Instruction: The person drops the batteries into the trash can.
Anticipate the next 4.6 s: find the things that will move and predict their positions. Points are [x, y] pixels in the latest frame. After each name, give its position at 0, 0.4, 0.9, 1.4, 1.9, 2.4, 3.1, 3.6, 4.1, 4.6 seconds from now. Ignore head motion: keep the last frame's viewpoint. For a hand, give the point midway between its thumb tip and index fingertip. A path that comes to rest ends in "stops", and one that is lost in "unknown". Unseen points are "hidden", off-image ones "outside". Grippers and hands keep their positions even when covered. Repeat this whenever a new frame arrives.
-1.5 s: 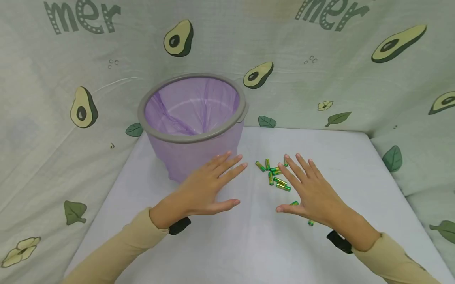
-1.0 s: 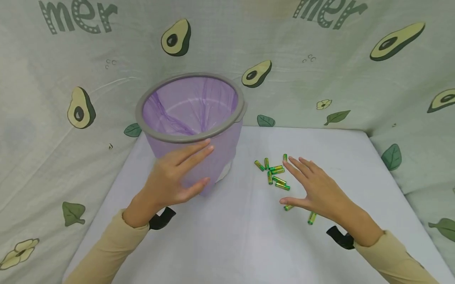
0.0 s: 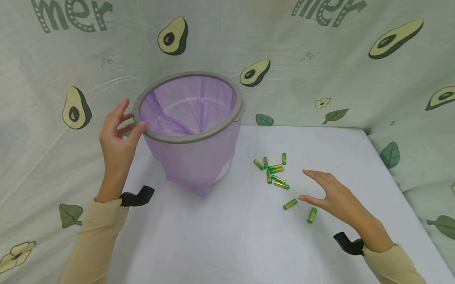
green and gold battery: [312, 215] [312, 215] [312, 215] [312, 215] [312, 215] [308, 213] [308, 211] [312, 203] [310, 187] [298, 164]
right hand: [306, 187] [316, 189] [320, 198] [321, 206] [320, 211] [316, 215] [318, 214] [322, 207] [321, 187] [310, 162]

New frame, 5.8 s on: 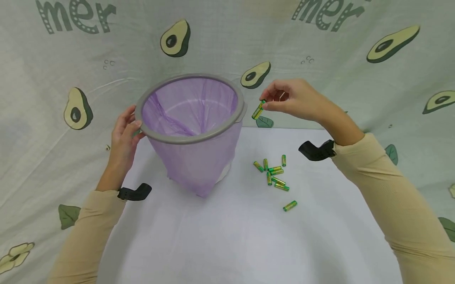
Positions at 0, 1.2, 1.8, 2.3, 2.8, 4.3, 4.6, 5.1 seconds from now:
right hand: [266, 104] [208, 97] [212, 99] [230, 99] [256, 104] [293, 155] [298, 167] [303, 186]

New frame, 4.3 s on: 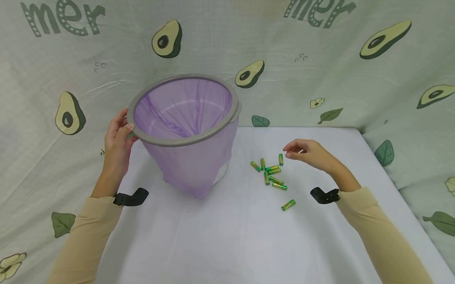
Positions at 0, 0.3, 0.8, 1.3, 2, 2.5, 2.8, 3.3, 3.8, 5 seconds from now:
green and gold battery: [288, 205] [288, 205] [288, 205] [288, 205] [289, 204] [288, 203] [288, 201] [288, 197] [287, 190] [261, 138]
right hand: [288, 154] [294, 166] [299, 185] [297, 201] [294, 204] [294, 206] [293, 205] [292, 197] [292, 190] [267, 135]

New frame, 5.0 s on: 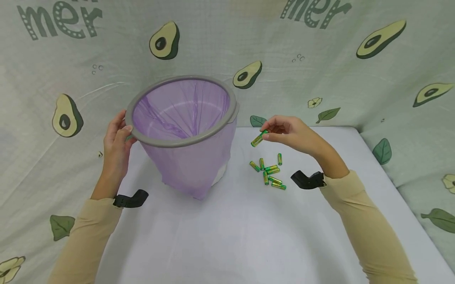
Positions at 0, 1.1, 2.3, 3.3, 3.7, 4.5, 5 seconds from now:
green and gold battery: [259, 138] [202, 110] [174, 116] hidden hidden hidden hidden
right hand: [265, 135] [208, 104] [172, 110] [174, 117] [175, 116] [223, 101] [269, 117]

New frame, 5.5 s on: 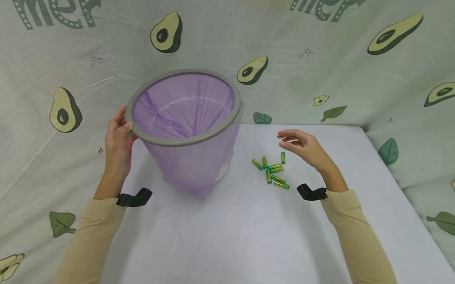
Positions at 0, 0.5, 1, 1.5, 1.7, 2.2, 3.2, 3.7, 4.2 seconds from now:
green and gold battery: [282, 185] [282, 185] [282, 185] [282, 185] [281, 187] [282, 187] [283, 186] [285, 174] [277, 147]
right hand: [284, 140] [287, 152] [287, 167] [288, 182] [289, 187] [289, 190] [289, 186] [290, 173] [284, 145]

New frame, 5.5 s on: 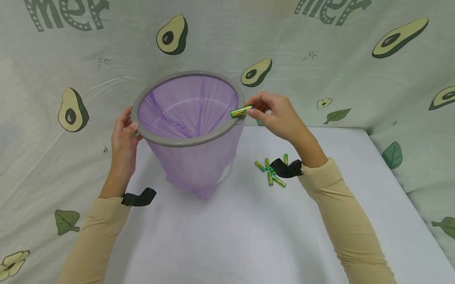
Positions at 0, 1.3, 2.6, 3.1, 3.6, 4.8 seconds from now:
green and gold battery: [241, 111] [201, 130] hidden hidden hidden hidden
right hand: [249, 109] [200, 84] [266, 110] [269, 137] [274, 150] [285, 177]

